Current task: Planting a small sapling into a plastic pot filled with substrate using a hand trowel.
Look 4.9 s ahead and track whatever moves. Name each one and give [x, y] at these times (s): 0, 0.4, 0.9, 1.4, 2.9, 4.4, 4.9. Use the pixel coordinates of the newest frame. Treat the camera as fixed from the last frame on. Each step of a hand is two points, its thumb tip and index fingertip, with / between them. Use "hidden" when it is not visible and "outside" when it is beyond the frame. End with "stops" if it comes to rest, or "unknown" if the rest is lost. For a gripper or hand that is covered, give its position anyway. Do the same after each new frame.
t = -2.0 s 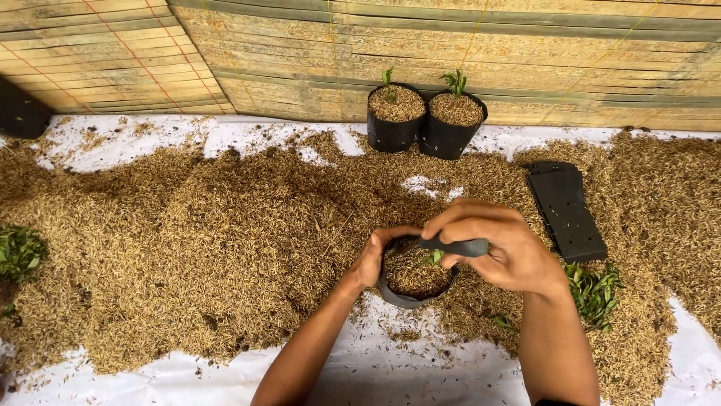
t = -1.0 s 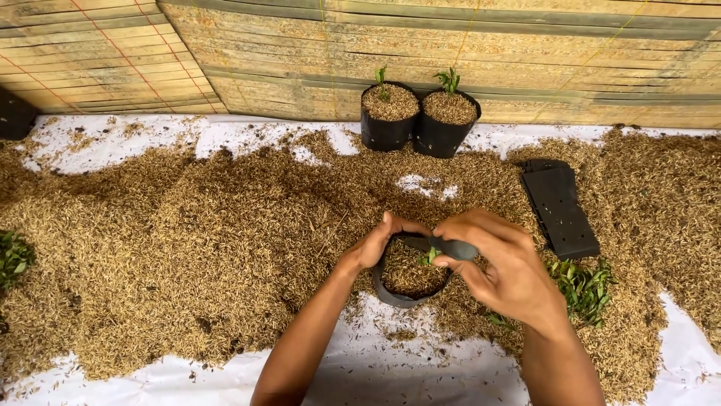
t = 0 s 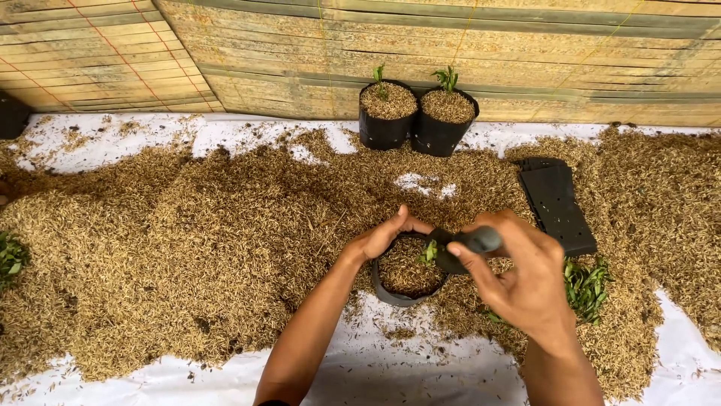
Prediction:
dark hand trowel: [457, 247] [452, 245] [470, 245] [451, 274] [452, 277] [520, 222] [449, 226]
left hand: [402, 209]/[440, 242] [396, 241]/[439, 240] [438, 274]/[446, 241] [425, 250]/[437, 248] [390, 224]/[430, 240] [384, 248]/[421, 261] [359, 260]/[386, 225]
right hand: [457, 247]/[467, 239] [453, 243]/[466, 231] [476, 243]/[491, 228] [452, 297]/[460, 276] [461, 300]/[466, 280] [548, 230]/[563, 213] [465, 236]/[465, 218]

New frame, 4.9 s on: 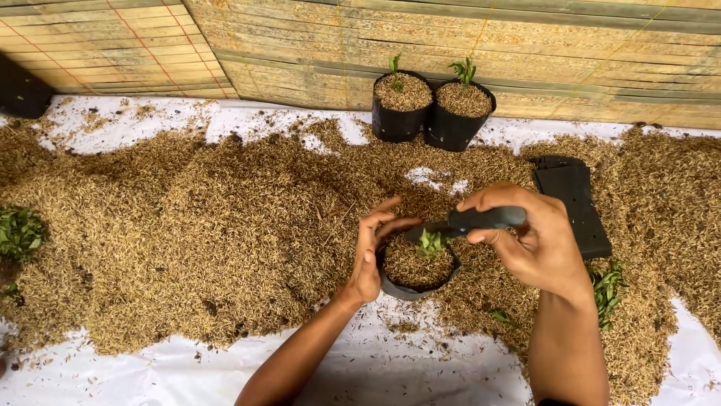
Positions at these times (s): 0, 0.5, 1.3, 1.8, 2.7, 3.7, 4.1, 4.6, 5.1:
dark hand trowel: [457, 223] [436, 243] [433, 235] [444, 228] [479, 235] [465, 272] [458, 279] [468, 280] [478, 188]
left hand: [365, 254]/[393, 220] [370, 241]/[414, 217] [373, 229]/[430, 222] [380, 227]/[435, 225] [436, 278]/[439, 232] [431, 246]/[439, 237] [430, 245]/[441, 235] [433, 248]/[442, 237] [389, 239]/[429, 224]
right hand: [473, 234]/[474, 216] [446, 260]/[436, 255] [445, 248]/[437, 246] [459, 243]/[443, 230] [500, 234]/[503, 217] [487, 298]/[489, 277] [464, 305]/[466, 276] [484, 296]/[480, 278] [493, 194]/[509, 183]

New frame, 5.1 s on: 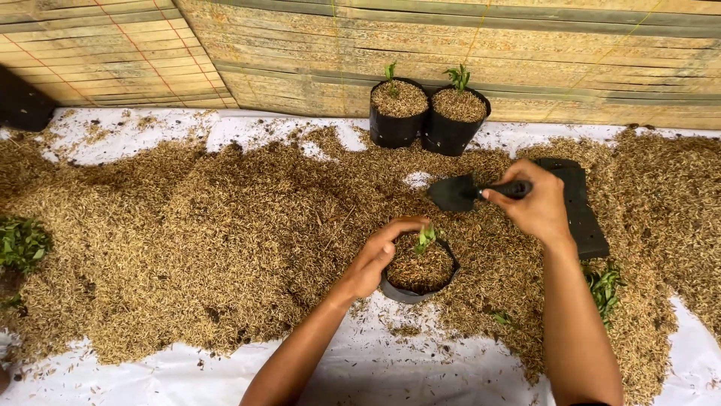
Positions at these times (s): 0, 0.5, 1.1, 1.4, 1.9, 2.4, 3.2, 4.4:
dark hand trowel: [475, 192] [457, 155] [405, 163] [446, 152] [473, 170] [451, 179] [480, 231] [459, 218]
left hand: [389, 241]/[427, 227] [378, 232]/[427, 226] [374, 232]/[429, 227] [375, 232]/[429, 228] [373, 233]/[429, 228] [373, 235]/[427, 228] [392, 278]/[430, 265] [365, 243]/[408, 216]
right hand: [490, 197]/[505, 187] [487, 170]/[474, 152] [434, 168]/[416, 164] [479, 164]/[462, 156] [501, 190]/[493, 176] [469, 186]/[459, 180] [501, 248]/[496, 245] [478, 231]/[464, 217]

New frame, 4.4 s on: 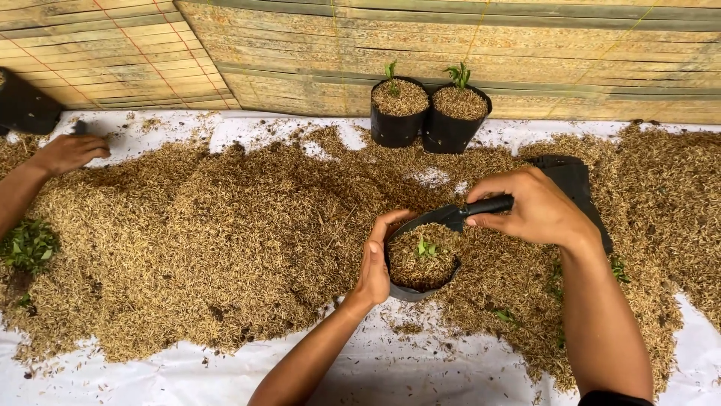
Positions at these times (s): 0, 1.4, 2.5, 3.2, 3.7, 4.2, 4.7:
dark hand trowel: [457, 214] [456, 186] [479, 276] [532, 228] [473, 222] [450, 217] [439, 226]
left hand: [364, 241]/[407, 213] [402, 255]/[425, 230] [425, 254]/[431, 248] [376, 259]/[407, 223] [370, 250]/[408, 221] [370, 245]/[413, 219] [373, 241]/[426, 227]
right hand: [476, 227]/[462, 213] [471, 201]/[469, 193] [499, 287]/[502, 285] [543, 229]/[564, 205] [488, 225]/[491, 202] [463, 222]/[454, 207] [454, 231]/[441, 228]

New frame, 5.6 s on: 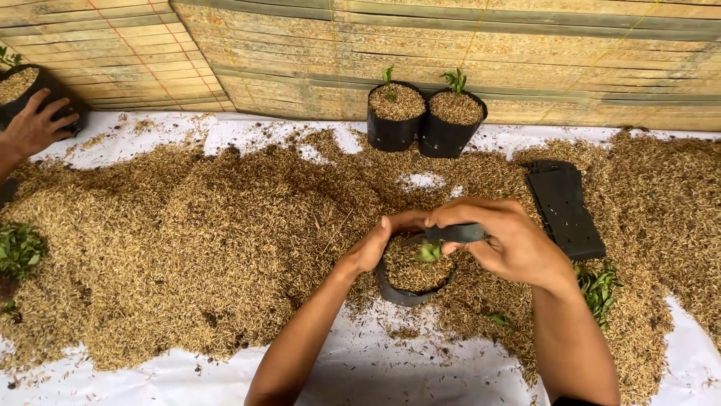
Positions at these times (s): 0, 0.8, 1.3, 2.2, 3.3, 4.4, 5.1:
dark hand trowel: [439, 235] [461, 244] [471, 253] [460, 285] [452, 279] [458, 285] [435, 272]
left hand: [386, 214]/[441, 219] [404, 218]/[455, 234] [407, 214]/[455, 235] [427, 310]/[395, 228] [425, 310]/[400, 229] [376, 264]/[417, 228] [372, 263]/[416, 230]
right hand: [453, 239]/[436, 233] [471, 244]/[470, 228] [489, 254]/[484, 240] [477, 296]/[464, 282] [470, 284]/[457, 269] [486, 284]/[456, 279] [445, 279]/[445, 256]

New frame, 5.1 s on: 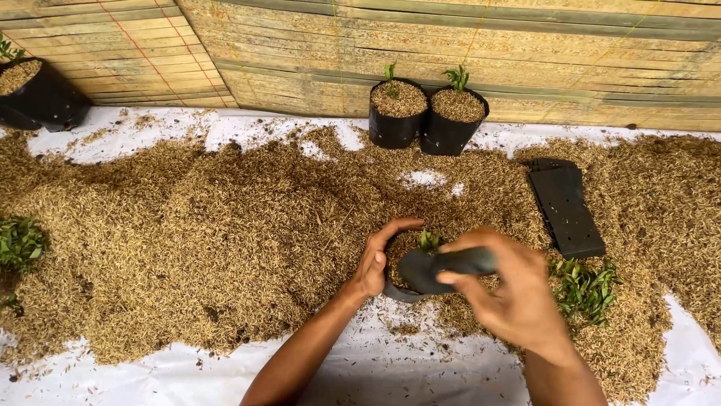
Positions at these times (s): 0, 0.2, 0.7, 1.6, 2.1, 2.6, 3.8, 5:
dark hand trowel: [439, 266] [442, 261] [424, 240] [434, 222] [419, 261] [454, 261] [493, 247] [537, 233]
left hand: [376, 258]/[419, 226] [374, 259]/[418, 226] [373, 252]/[421, 223] [375, 249]/[424, 221] [380, 255]/[423, 226] [378, 256]/[420, 225] [422, 310]/[405, 221] [421, 310]/[405, 220]
right hand: [449, 273]/[449, 250] [445, 265]/[460, 243] [422, 237]/[433, 220] [426, 212]/[441, 195] [433, 261]/[426, 244] [471, 267]/[458, 249] [524, 235]/[530, 227] [450, 231]/[443, 232]

